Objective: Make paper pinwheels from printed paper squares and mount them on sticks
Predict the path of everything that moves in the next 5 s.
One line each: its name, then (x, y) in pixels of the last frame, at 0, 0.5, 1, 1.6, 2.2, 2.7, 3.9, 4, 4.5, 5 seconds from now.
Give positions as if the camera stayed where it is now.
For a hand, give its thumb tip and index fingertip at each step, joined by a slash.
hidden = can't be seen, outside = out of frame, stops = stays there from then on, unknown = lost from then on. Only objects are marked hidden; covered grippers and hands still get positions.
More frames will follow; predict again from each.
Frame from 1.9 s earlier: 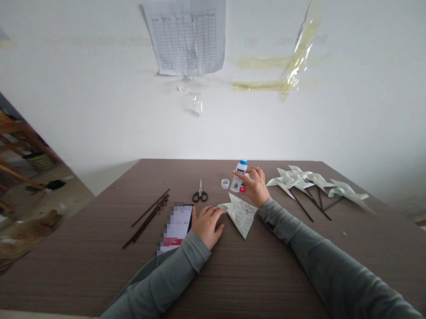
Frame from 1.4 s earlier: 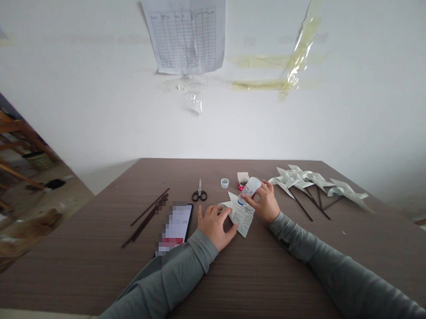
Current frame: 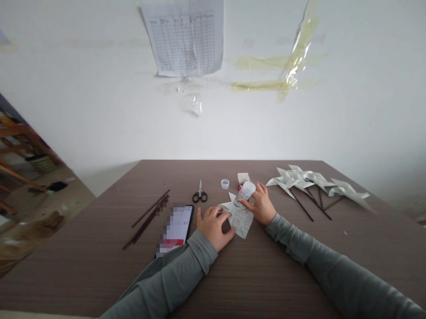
white glue bottle with blue top: (244, 194) (253, 184) (245, 182) (236, 178) stops
right hand: (236, 198)/(239, 198) (259, 190)/(248, 178) unknown

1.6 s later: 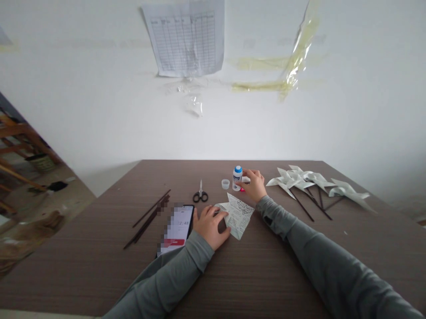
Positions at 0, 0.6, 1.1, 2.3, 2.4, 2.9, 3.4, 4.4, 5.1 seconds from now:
right hand: (234, 181)/(237, 174) (239, 187)/(242, 176) (241, 228)/(235, 220) (246, 213)/(238, 214) (246, 214)/(237, 217) (245, 217)/(236, 219) (241, 217)/(232, 216) stops

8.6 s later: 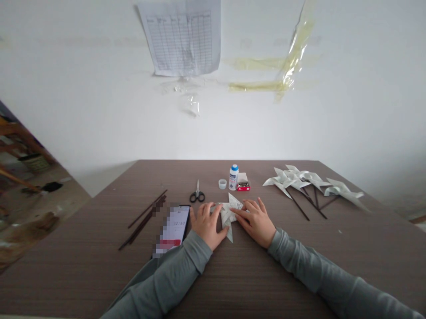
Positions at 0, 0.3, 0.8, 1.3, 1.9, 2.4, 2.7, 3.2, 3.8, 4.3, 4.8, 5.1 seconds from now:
white glue bottle with blue top: (234, 178) (234, 178) (234, 178) (234, 178) (232, 175) (248, 185) (240, 193) (236, 197) (241, 194) (247, 183) (231, 177) (229, 178)
left hand: (220, 227)/(222, 205) (217, 223)/(222, 203) (215, 221)/(219, 202) (212, 222)/(218, 202) (210, 221)/(219, 203) (219, 224)/(229, 214) (221, 224)/(228, 216) (222, 224)/(229, 216) (221, 225)/(228, 217) (219, 223)/(226, 218) (220, 222)/(221, 221) (219, 224)/(218, 222)
right hand: (238, 213)/(227, 210) (242, 212)/(230, 207) (249, 215)/(236, 201) (244, 195)/(233, 186) (240, 181)/(226, 172) (250, 186)/(244, 177) (233, 198)/(236, 201) (230, 202)/(234, 205) (232, 199)/(234, 198) (252, 185)/(241, 175) (235, 180)/(223, 175) (233, 181)/(222, 177)

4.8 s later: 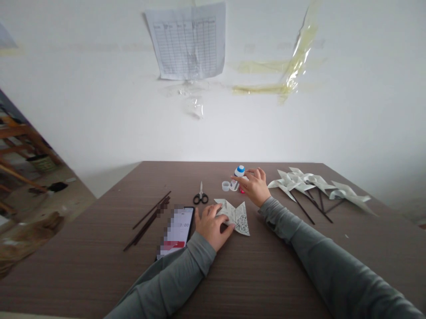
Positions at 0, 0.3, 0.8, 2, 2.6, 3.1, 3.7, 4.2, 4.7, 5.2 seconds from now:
left hand: (227, 224)/(228, 223) (226, 227)/(224, 225) (221, 224)/(225, 220) (227, 227)/(229, 220) (228, 228)/(229, 216) (228, 227)/(233, 216) stops
right hand: (241, 182)/(229, 177) (239, 184)/(228, 180) (243, 195)/(234, 187) (239, 216)/(236, 221) (240, 216)/(235, 218) (240, 216)/(234, 219) (241, 218)/(233, 221) (239, 217)/(232, 218) stops

